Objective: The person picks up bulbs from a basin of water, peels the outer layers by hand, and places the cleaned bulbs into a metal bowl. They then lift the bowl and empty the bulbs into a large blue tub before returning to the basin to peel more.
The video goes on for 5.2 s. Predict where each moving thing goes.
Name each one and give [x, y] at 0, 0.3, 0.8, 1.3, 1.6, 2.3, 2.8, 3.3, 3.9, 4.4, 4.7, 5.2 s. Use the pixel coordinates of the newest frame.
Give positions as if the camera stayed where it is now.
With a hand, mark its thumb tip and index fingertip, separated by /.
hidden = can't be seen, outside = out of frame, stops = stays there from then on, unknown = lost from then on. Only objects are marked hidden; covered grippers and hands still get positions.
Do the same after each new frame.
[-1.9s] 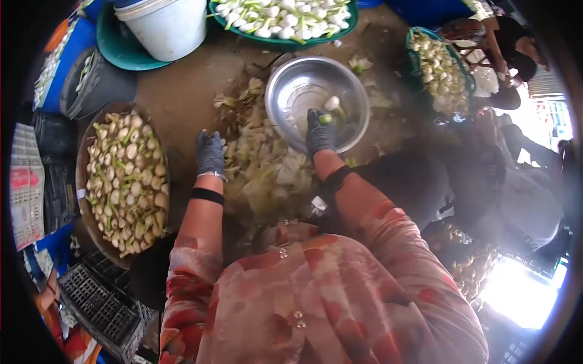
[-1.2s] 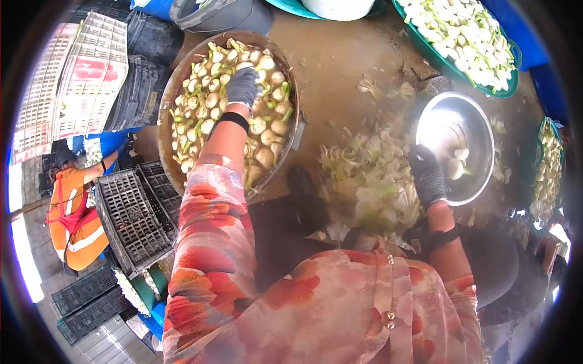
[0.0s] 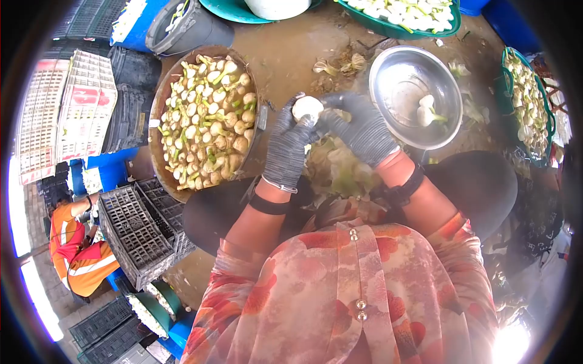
white bulb with green stem: [307, 109] [321, 113] [311, 119] [326, 130] [320, 124] [304, 74] hidden hidden hidden hidden hidden hidden
white bulb with green stem: hidden hidden hidden hidden hidden hidden hidden [239, 91] [324, 111] [337, 125] [334, 121] [323, 121]
left hand: [309, 116]/[305, 98] [326, 122]/[318, 99] [304, 118]/[314, 101] [334, 142]/[333, 110] [336, 138]/[329, 106] [296, 65]/[313, 63] [262, 38]/[266, 34] [244, 88]/[241, 85] [331, 123]/[323, 92] [345, 139]/[338, 105] [336, 133]/[333, 102] [329, 129]/[329, 105]
right hand: [327, 115]/[330, 104] [341, 111]/[346, 111] [352, 99]/[351, 92] [336, 121]/[339, 119] [334, 126]/[339, 120] [347, 167]/[351, 152] [343, 158]/[349, 155] [332, 139]/[342, 140] [345, 108]/[349, 105] [357, 122]/[364, 121] [363, 110]/[361, 113] [341, 121]/[344, 117]

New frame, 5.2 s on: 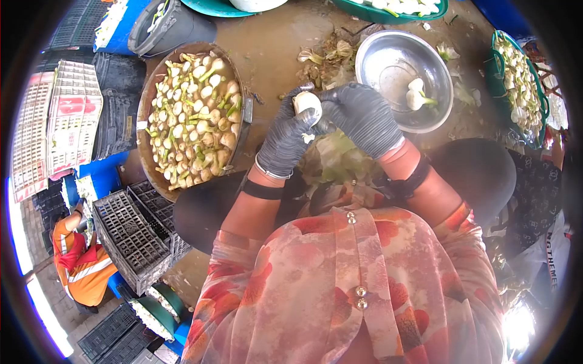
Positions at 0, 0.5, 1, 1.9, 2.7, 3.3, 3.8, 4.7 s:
white bulb with green stem: [307, 106] [322, 107] [318, 98] hidden hidden hidden hidden hidden
white bulb with green stem: hidden hidden hidden hidden [216, 79] [287, 90] [322, 95] [317, 92]
left hand: [313, 112]/[314, 89] [331, 120]/[322, 86] [301, 91]/[310, 80] [216, 65]/[215, 66] [204, 80]/[196, 84] [286, 96]/[273, 78] [332, 109]/[320, 85] [321, 95]/[315, 77]
right hand: [326, 105]/[329, 101] [334, 95]/[340, 96] [337, 95]/[331, 114] [339, 137]/[339, 138] [321, 131]/[327, 130] [323, 85]/[326, 83] [340, 92]/[346, 90] [337, 83]/[338, 81]

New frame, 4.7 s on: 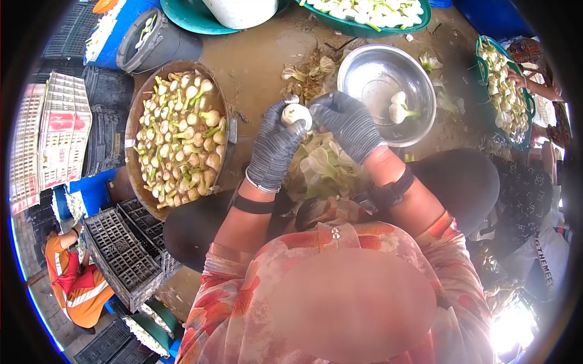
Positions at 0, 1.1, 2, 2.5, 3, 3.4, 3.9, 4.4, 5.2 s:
white bulb with green stem: [296, 117] [312, 126] [300, 132] [291, 125] hidden hidden hidden hidden hidden
large white bulb with green stem: hidden hidden hidden hidden hidden hidden [208, 107] [283, 122] [295, 118]
left hand: [299, 120]/[294, 101] [308, 131]/[319, 115] [307, 149]/[296, 119] [286, 122]/[293, 117] [329, 22]/[334, 18] [215, 99]/[207, 105] [197, 95]/[204, 98] [278, 134]/[285, 125] [287, 126]/[289, 106]
right hand: [314, 108]/[316, 105] [328, 124]/[329, 123] [308, 122]/[315, 124] [305, 134]/[305, 147] [307, 185]/[321, 168] [313, 151]/[316, 148] [279, 132]/[284, 111] [280, 140]/[287, 104] [319, 107]/[319, 111]

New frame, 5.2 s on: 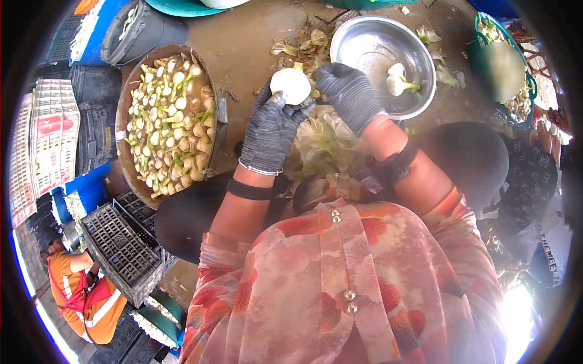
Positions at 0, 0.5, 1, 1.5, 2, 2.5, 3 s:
large white bulb with green stem: [291, 86] [291, 81] [274, 83] [297, 92] [296, 94] [302, 96] [291, 79]
left hand: [282, 94]/[283, 73] [293, 87]/[286, 69] [254, 93]/[275, 81] [298, 98]/[300, 83] [303, 112]/[294, 69] [304, 102]/[288, 77] [293, 89]/[289, 56]
right hand: [318, 73]/[317, 78] [312, 76]/[318, 74] [330, 71]/[336, 59] [312, 87]/[313, 82] [308, 82]/[308, 80] [322, 86]/[324, 85] [326, 92]/[318, 93]

